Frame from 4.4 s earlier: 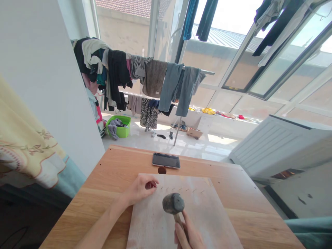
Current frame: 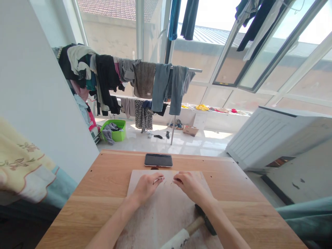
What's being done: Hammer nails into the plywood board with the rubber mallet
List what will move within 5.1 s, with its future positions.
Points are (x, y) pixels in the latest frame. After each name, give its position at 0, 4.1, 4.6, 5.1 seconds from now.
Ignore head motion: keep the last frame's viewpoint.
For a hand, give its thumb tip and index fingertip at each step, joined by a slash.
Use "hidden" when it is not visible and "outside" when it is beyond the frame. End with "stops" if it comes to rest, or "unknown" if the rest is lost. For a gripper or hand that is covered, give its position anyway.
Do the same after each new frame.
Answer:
metal nail: hidden (188, 194) (198, 182) (198, 183)
left hand: (163, 181)/(165, 179) (184, 200)/(188, 199) (195, 187)/(196, 190) (197, 188)/(201, 184)

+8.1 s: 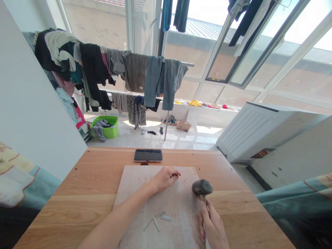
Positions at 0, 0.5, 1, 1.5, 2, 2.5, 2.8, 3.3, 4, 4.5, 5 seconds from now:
rubber mallet: (203, 194) (203, 193) (191, 178) (196, 200) (198, 203) (198, 203) (198, 204) (191, 195) (190, 202) stops
metal nail: (166, 219) (166, 219) (166, 219) (166, 219) (169, 194) (171, 176) (173, 176) (172, 176) hidden hidden (170, 178)
metal nail: (167, 217) (167, 217) (167, 217) (167, 217) (167, 217) (167, 217) (167, 217) (167, 217) (172, 195) (174, 182) (165, 175)
left hand: (176, 178)/(181, 177) (177, 180)/(181, 176) (177, 180)/(183, 172) (178, 186)/(178, 176) (171, 222)/(170, 219) (168, 179)/(169, 182) (170, 179)/(173, 181) (169, 180)/(174, 175) (172, 204)/(170, 197) (171, 197)/(175, 193) (164, 177)/(166, 177)
right hand: (200, 201)/(199, 210) (200, 202)/(198, 211) (189, 187)/(185, 185) (196, 212)/(192, 207) (197, 214)/(192, 213) (197, 214)/(191, 214) (196, 214)/(191, 214) (191, 206)/(187, 205) (190, 215)/(188, 210) stops

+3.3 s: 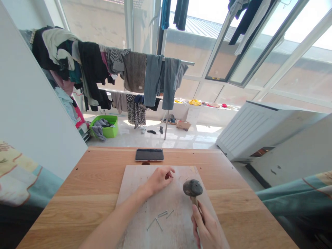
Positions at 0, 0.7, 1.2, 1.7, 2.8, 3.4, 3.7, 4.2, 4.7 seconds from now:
rubber mallet: (193, 194) (193, 201) (194, 201) (194, 201) (176, 180) (182, 192) (185, 197) stops
metal nail: (170, 214) (174, 194) (176, 182) (166, 175) (165, 174) (164, 177) stops
metal nail: (162, 215) (162, 215) (162, 215) (162, 215) (162, 215) (159, 194) (158, 186) (157, 175) (159, 175)
left hand: (171, 180)/(175, 174) (174, 204)/(172, 196) (173, 196)/(178, 192) (165, 177)/(168, 177) (164, 178)/(169, 172) (162, 210)/(161, 203) (164, 217)/(163, 214) (153, 177)/(156, 181) (157, 178)/(162, 176)
right hand: (193, 205)/(189, 204) (192, 214)/(190, 209) (194, 213)/(190, 209) (194, 212)/(190, 208) (175, 190)/(174, 185) unknown

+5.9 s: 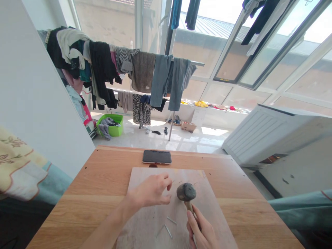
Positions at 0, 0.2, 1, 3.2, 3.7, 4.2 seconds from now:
metal nail: (172, 221) (169, 209) (161, 178) (160, 182) stops
metal nail: (168, 231) (168, 231) (168, 231) (154, 176) (154, 179) (154, 180)
left hand: (169, 199)/(169, 193) (174, 227)/(174, 222) (159, 182)/(162, 180) (154, 177)/(156, 178) (154, 181)/(156, 181) (154, 183)/(157, 180)

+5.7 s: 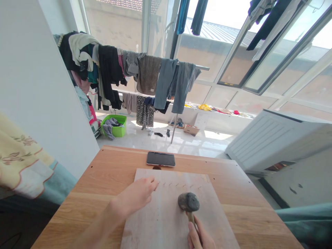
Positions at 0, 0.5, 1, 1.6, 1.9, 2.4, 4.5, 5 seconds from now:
rubber mallet: hidden hidden hidden (160, 182) (161, 183) (161, 183) outside outside
plywood board: (174, 210) (174, 210) (174, 210) (174, 210) (174, 210) (174, 210) outside (224, 231)
left hand: (146, 193)/(154, 195) (147, 183)/(154, 187) (153, 184)/(155, 181) (153, 184)/(155, 183) (153, 184)/(156, 182) (153, 184)/(156, 182) outside/(219, 248) outside/(193, 240)

